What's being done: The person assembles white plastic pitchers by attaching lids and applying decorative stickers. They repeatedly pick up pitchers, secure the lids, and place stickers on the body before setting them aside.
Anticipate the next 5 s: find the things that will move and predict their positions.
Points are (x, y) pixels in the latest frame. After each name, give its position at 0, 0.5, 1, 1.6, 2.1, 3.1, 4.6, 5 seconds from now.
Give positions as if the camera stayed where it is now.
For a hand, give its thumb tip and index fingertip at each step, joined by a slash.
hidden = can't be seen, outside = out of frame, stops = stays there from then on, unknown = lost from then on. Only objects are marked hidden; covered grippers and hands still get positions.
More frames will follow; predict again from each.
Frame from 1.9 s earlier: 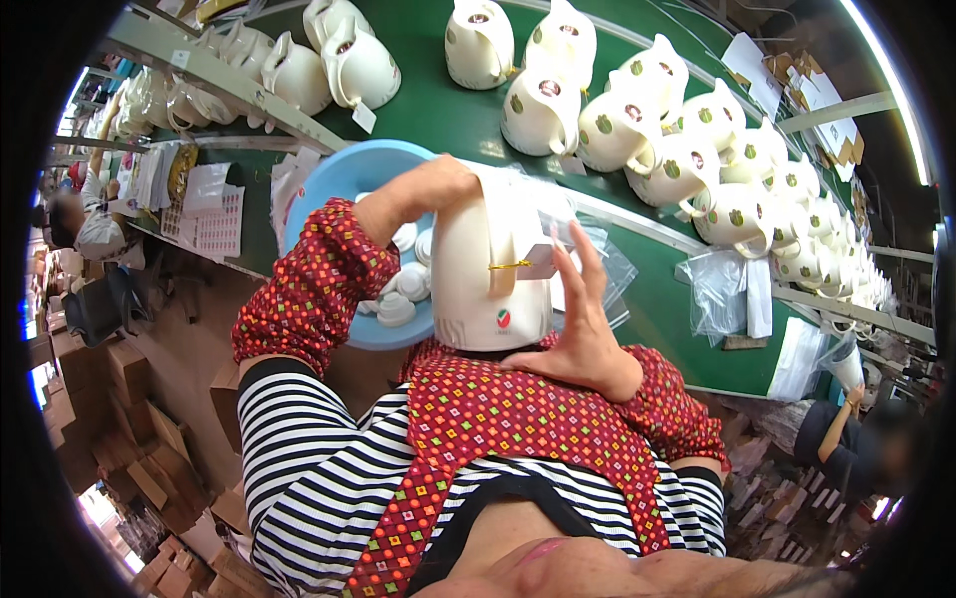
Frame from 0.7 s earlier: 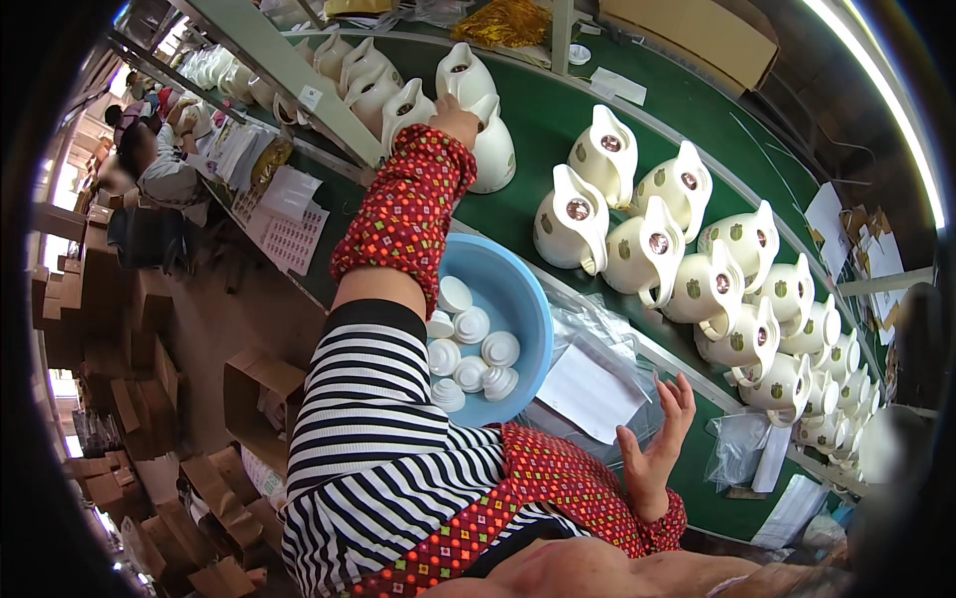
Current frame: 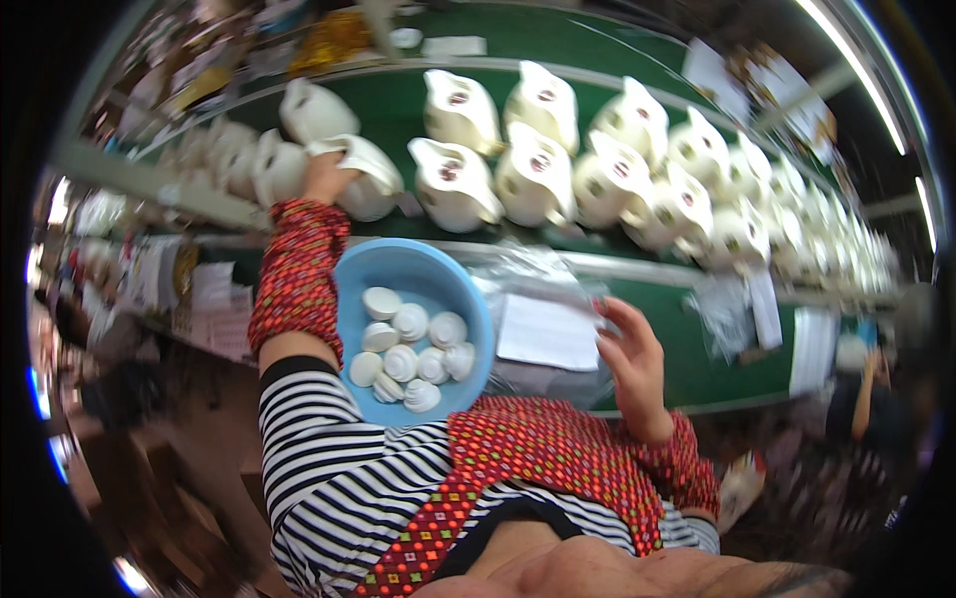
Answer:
white pitcher with tag: (361, 176) (407, 218) (499, 365) (500, 370) (494, 372) (401, 139) (402, 127) (402, 127)
small red and green sticker: (597, 303) (586, 324) (561, 366) (534, 408) hidden hidden hidden hidden
round white lid: hidden hidden hidden hidden hidden hidden (505, 257) (559, 151)
round white lid: hidden hidden hidden hidden hidden hidden (450, 214) (404, 181)
round white lid: hidden hidden hidden hidden hidden hidden (538, 297) (590, 203)
left hand: (362, 172)/(351, 163) (344, 179)/(352, 174) (497, 281)/(501, 303) (504, 287)/(507, 303) (489, 290)/(494, 307) (388, 138)/(363, 106) (461, 191)/(442, 164) (408, 144)/(397, 156)
right hand: (599, 345)/(609, 302) (589, 354)/(596, 317) (553, 482)/(555, 476) (530, 419)/(535, 407) (503, 413)/(536, 337) (459, 355)/(443, 317) (514, 261)/(505, 219) (579, 162)/(581, 127)

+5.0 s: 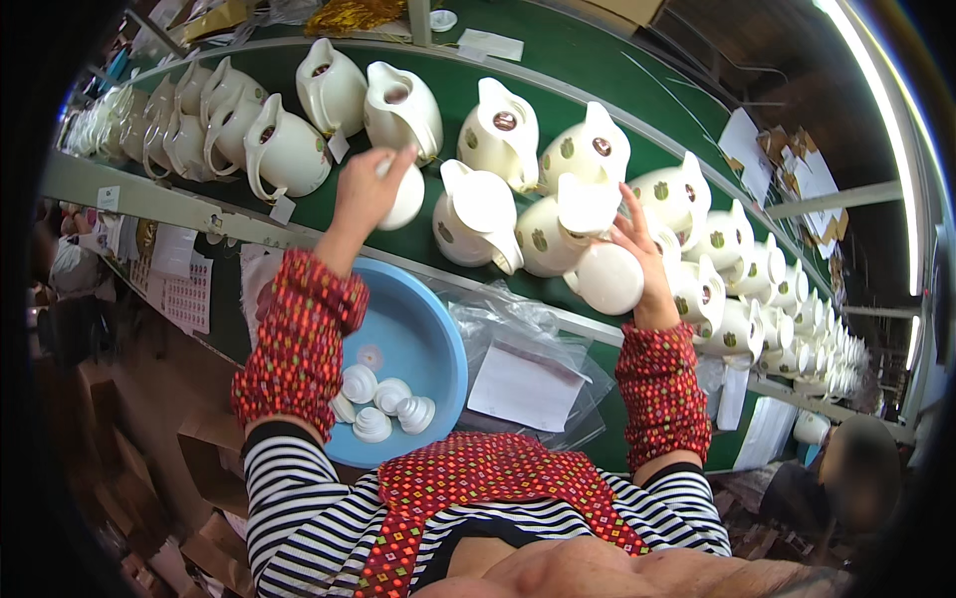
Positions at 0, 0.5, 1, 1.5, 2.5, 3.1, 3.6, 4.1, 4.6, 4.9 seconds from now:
round white lid: (589, 205) (611, 226) stops
round white lid: (399, 194) (395, 89) (417, 83) stops
round white lid: (609, 278) (649, 207) (522, 95) (534, 110) stops
round white lid: hidden hidden hidden hidden (672, 256) (692, 259) stops
round white lid: hidden hidden hidden hidden (655, 312) (711, 300) (719, 292) (711, 283) (735, 300) (735, 300)
round white lid: hidden hidden hidden hidden (408, 314) (624, 144) (645, 146) stops
round white lid: hidden hidden hidden hidden (379, 339) (643, 139) (716, 171) (720, 193) stops
round white lid: hidden hidden hidden hidden (399, 451) hidden hidden hidden (388, 408) (384, 416)
round white lid: hidden hidden hidden hidden (385, 392) (385, 392) (385, 392) (385, 392) (385, 392) (372, 354)
left hand: (414, 152)/(397, 159) (403, 60)/(384, 63) (343, 224)/(336, 213) (362, 402)/(338, 365) (376, 298)/(394, 280) (645, 117)/(636, 122) (714, 147)/(707, 138) (720, 177)/(718, 155) (396, 417)/(372, 386) (411, 422)/(404, 399)
right hand: (611, 229)/(622, 185) (702, 172)/(627, 153) (504, 120)/(497, 87) (412, 424)/(385, 384) (676, 277)/(682, 245) (735, 267)/(732, 246) (731, 287)/(733, 273) (699, 301)/(725, 275) (462, 404)/(435, 380) (361, 386)/(353, 378)

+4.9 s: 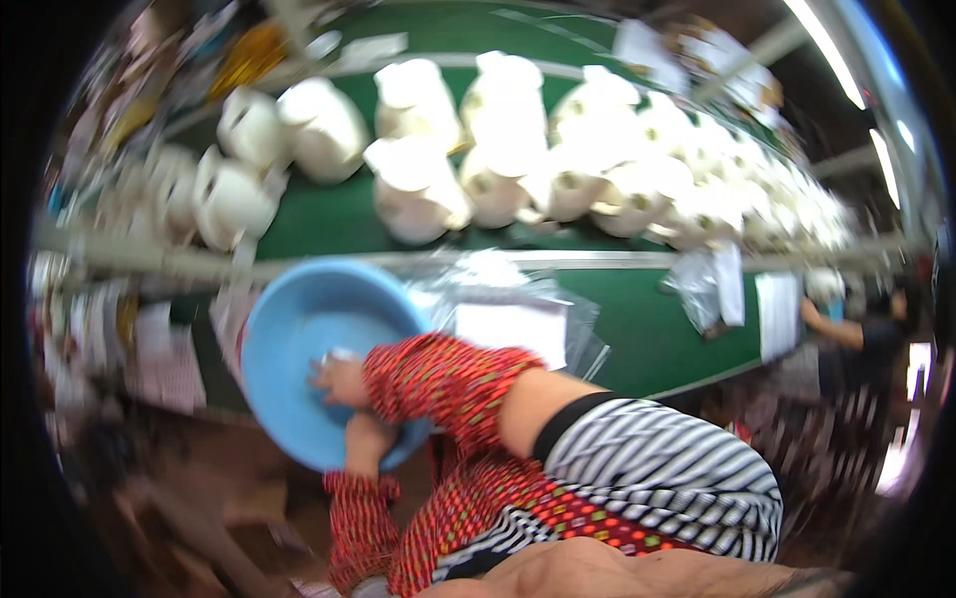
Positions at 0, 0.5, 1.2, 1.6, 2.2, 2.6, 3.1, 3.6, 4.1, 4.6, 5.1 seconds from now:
round white lid: (366, 420) (350, 435) (674, 115) (694, 128) stops
round white lid: (338, 363) (395, 379) (771, 213) (755, 208) (738, 207) (741, 209) (744, 209) (737, 209) hidden hidden hidden
left hand: (396, 419)/(383, 400) (321, 424)/(350, 405) (669, 102)/(658, 89) (708, 167)/(708, 138) (719, 242)/(704, 192) (719, 243)/(705, 193) (719, 244)/(705, 194) (720, 243)/(705, 195) (699, 260)/(694, 232) (675, 232)/(650, 193) (670, 225)/(650, 190)
right hand: (340, 400)/(331, 395) (398, 389)/(385, 354) (744, 223)/(748, 197) (736, 231)/(726, 201) (732, 226)/(727, 192) (734, 225)/(729, 187) (735, 231)/(728, 192) (721, 222)/(724, 194) (695, 206)/(700, 162) (693, 198)/(670, 173) (679, 205)/(670, 154)

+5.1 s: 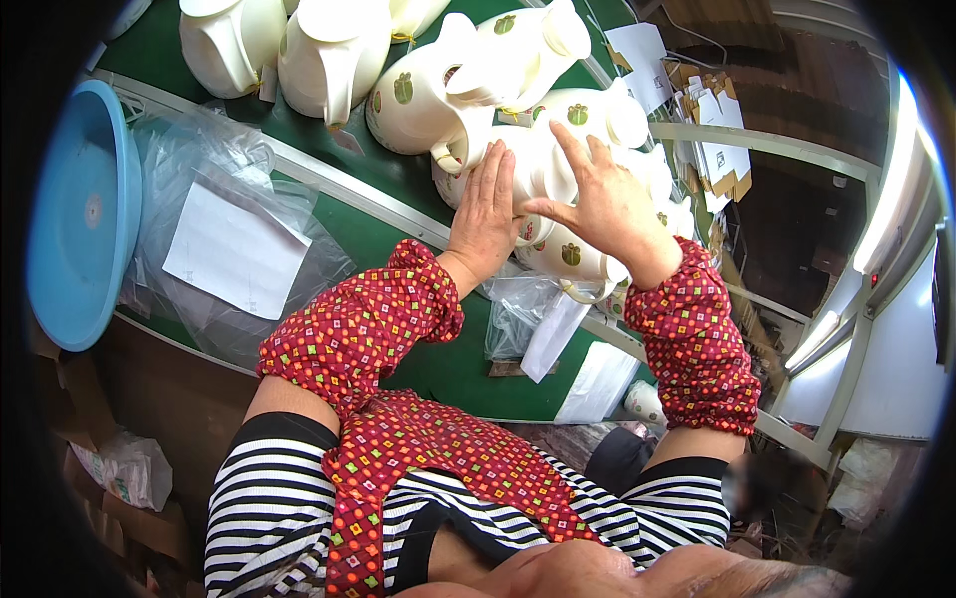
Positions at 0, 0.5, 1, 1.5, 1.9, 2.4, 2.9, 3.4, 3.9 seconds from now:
left hand: (518, 217)/(512, 153) (519, 219)/(513, 157) (520, 220)/(516, 158) (519, 220)/(516, 158) (522, 223)/(517, 159) (523, 224)/(518, 163) (538, 234)/(555, 177) (590, 224)/(611, 195) (587, 223)/(596, 204)
right hand: (537, 194)/(574, 127) (580, 197)/(537, 186) (541, 195)/(566, 137) (558, 200)/(570, 149) (554, 211)/(559, 149) (539, 208)/(553, 154) (599, 135)/(645, 125) (635, 160)/(624, 116) (617, 144)/(644, 119)

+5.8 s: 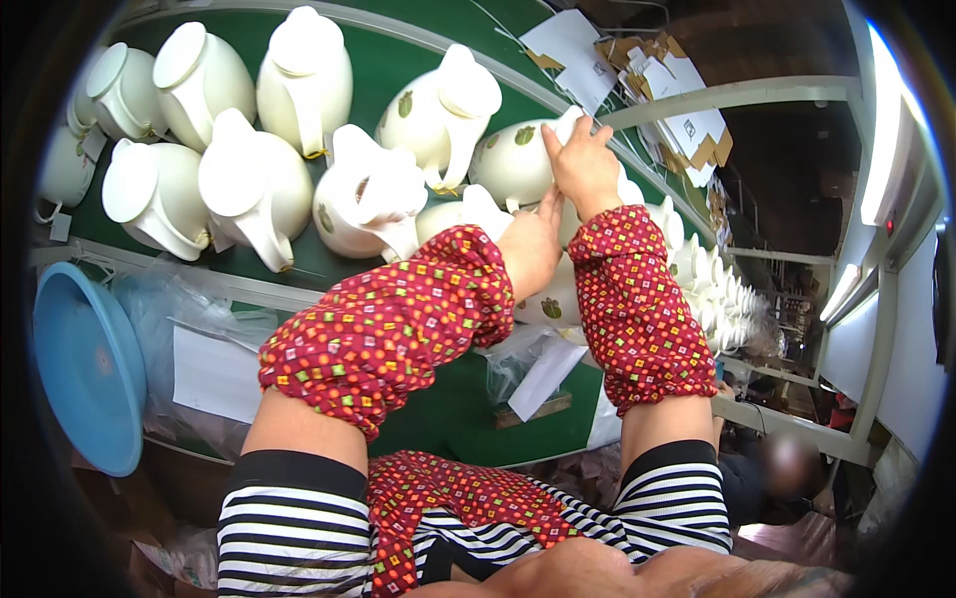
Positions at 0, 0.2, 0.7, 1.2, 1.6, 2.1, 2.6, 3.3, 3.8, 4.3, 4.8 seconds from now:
round white lid: (391, 188) (391, 188) hidden hidden hidden (410, 186) hidden hidden hidden (406, 190) (413, 194)
round white lid: (469, 88) (469, 88) (464, 77) (477, 88) (487, 90) (493, 92) (496, 94) (479, 87) (483, 93) (513, 103) (535, 105)
left hand: (530, 270)/(530, 239) (548, 280)/(545, 232) (473, 194)/(466, 145) (464, 217)/(465, 178) (452, 212)/(448, 153) (438, 220)/(428, 158) (461, 205)/(477, 167) (442, 225)/(455, 182) (434, 225)/(458, 178) (401, 204)/(410, 143) (436, 246)/(379, 166)
right hand: (538, 131)/(583, 120) (516, 109)/(556, 81) (447, 111)/(461, 63) (467, 106)/(485, 57) (463, 108)/(500, 60) (458, 101)/(499, 73) (469, 111)/(497, 71) (449, 93)/(508, 78) (454, 90)/(492, 70) (481, 127)/(485, 102) (422, 226)/(422, 144)

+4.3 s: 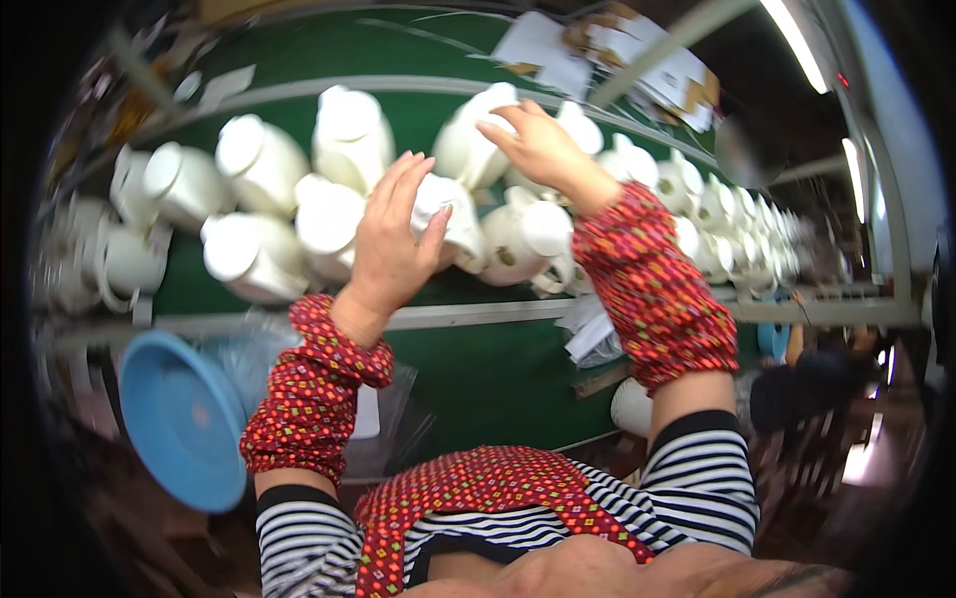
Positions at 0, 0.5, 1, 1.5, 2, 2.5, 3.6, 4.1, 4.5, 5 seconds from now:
round white lid: (439, 202) (446, 205) (471, 199) (460, 200) (458, 206) (461, 208) (463, 205) (463, 208) (462, 197) hidden
left hand: (439, 214)/(431, 166) (482, 248)/(415, 196) (483, 244)/(425, 188) (486, 246)/(428, 190) (490, 247)/(432, 189) (491, 247)/(434, 190) (495, 247)/(439, 192) (491, 243)/(436, 191) (483, 236)/(434, 198) (402, 270)/(331, 229)
right hand: (483, 140)/(480, 121) (463, 229)/(442, 167) (474, 232)/(497, 195) (474, 230)/(460, 169) (495, 221)/(443, 193) (464, 242)/(467, 170) (463, 232)/(451, 180) (452, 228)/(452, 178) (437, 208)/(479, 172) (373, 241)/(364, 183)

